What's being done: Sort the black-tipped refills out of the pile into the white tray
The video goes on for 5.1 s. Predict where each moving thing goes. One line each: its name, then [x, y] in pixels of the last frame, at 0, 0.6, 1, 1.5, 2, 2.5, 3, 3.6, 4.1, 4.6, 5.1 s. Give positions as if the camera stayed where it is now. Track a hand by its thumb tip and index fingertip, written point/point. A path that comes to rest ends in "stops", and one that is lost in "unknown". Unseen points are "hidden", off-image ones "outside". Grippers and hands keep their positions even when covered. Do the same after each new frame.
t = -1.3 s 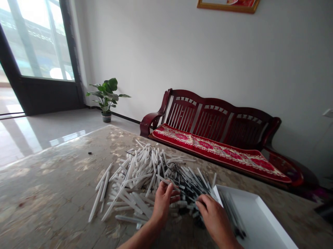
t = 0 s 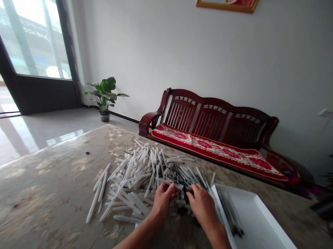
translucent white pen barrel: [171, 184] [171, 184] [171, 184] [172, 185] [172, 185] [173, 185] [173, 186] [178, 191] [172, 181] [172, 182] [175, 184]
left hand: [175, 184]/[173, 184] [177, 185]/[174, 185] [176, 184]/[174, 185] [178, 186]/[175, 186] [178, 186]/[176, 187] [179, 187]/[176, 188] [179, 188]/[177, 188] [180, 185]/[184, 204] [174, 180]/[173, 181] [175, 182]/[172, 182] [178, 185]/[175, 185]
right hand: [190, 192]/[189, 193] [188, 192]/[186, 193] [188, 189]/[184, 190] [187, 186]/[184, 195] [186, 187]/[184, 195] [186, 188]/[184, 198] [187, 182]/[185, 199] [188, 181]/[191, 198] [184, 205]/[175, 199] [193, 185]/[192, 183] [188, 186]/[188, 184]

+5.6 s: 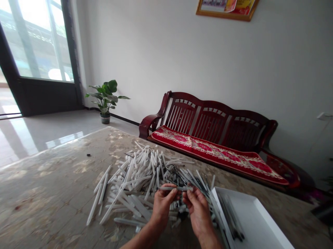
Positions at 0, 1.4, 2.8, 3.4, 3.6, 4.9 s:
translucent white pen barrel: hidden hidden hidden [181, 180] [185, 182] [166, 183]
left hand: [178, 190]/[175, 189] [181, 192]/[178, 193] [180, 191]/[178, 192] [179, 192]/[178, 193] [179, 193]/[179, 193] [170, 181]/[168, 184]

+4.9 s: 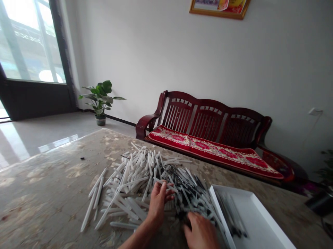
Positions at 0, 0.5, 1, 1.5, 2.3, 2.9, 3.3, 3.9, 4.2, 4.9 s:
translucent white pen barrel: [163, 183] [163, 183] [163, 184] [169, 186] [168, 184] [169, 185] [170, 186] [173, 189] stops
thin black-tipped refill: hidden [190, 210] [187, 211] [186, 195] hidden hidden hidden hidden hidden hidden
left hand: [167, 182]/[166, 185] [165, 181]/[161, 181] [167, 181]/[162, 181] [173, 184]/[169, 185] [170, 181]/[167, 183] [173, 183]/[168, 184] [174, 185]/[170, 186] [177, 189]/[172, 189] stops
right hand: [189, 225]/[185, 224] [192, 212]/[187, 211] [193, 213]/[186, 212] [188, 198]/[183, 194] [188, 215]/[179, 216] [194, 214]/[185, 216] [187, 196]/[186, 194] [189, 193]/[189, 191] stops

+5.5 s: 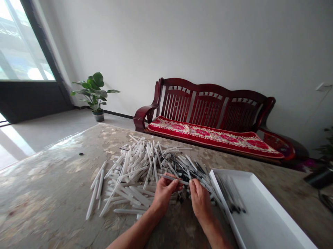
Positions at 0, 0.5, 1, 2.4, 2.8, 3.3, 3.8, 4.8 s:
translucent white pen barrel: [176, 181] [177, 181] [175, 179] [175, 181] [170, 175] [167, 173] [167, 173] [182, 180]
left hand: [179, 180]/[175, 181] [179, 180]/[175, 180] [179, 180]/[174, 180] [180, 181]/[175, 181] [173, 174]/[170, 175] [170, 172]/[168, 173] [169, 171]/[167, 173] [177, 184]/[181, 184]
right hand: [191, 180]/[189, 189] [191, 180]/[190, 194] [190, 182]/[187, 188] [188, 182]/[187, 195] [187, 184]/[185, 187] [184, 198]/[180, 201] [190, 195]/[183, 196] [198, 176]/[197, 174]

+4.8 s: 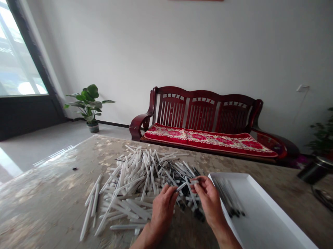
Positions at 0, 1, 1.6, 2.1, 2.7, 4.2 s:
translucent white pen barrel: [181, 187] [184, 187] [227, 189] [234, 194] hidden hidden
left hand: [176, 192]/[179, 192] [177, 193]/[180, 192] [170, 193]/[175, 188] [167, 193]/[171, 189] [157, 185]/[160, 181] [159, 180]/[159, 182]
right hand: [195, 181]/[194, 180] [186, 187]/[185, 181] [221, 174]/[224, 180] [230, 183]/[231, 185] [212, 182]/[208, 182] [185, 190]/[183, 197]

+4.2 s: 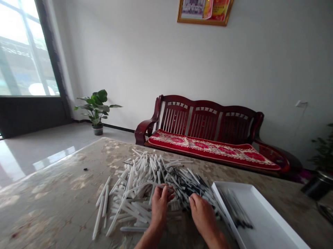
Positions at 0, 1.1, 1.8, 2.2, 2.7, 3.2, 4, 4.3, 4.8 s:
translucent white pen barrel: [160, 185] [164, 184] [179, 193] [176, 194] [174, 191] [175, 192] [178, 195] [180, 198] [180, 198]
left hand: [167, 184]/[166, 187] [168, 183]/[166, 186] [186, 198]/[184, 201] [183, 195]/[181, 196] [182, 194]/[179, 192] [184, 195]/[181, 194] [186, 196]/[182, 197] [187, 199]/[184, 200] [187, 199]/[184, 199]
right hand: [192, 197]/[189, 203] [198, 203]/[194, 208] [186, 205]/[189, 213] [186, 206]/[190, 211] [190, 210]/[185, 210] [190, 200]/[190, 200] [191, 198]/[189, 199] [193, 198]/[190, 208] [194, 197]/[191, 209]

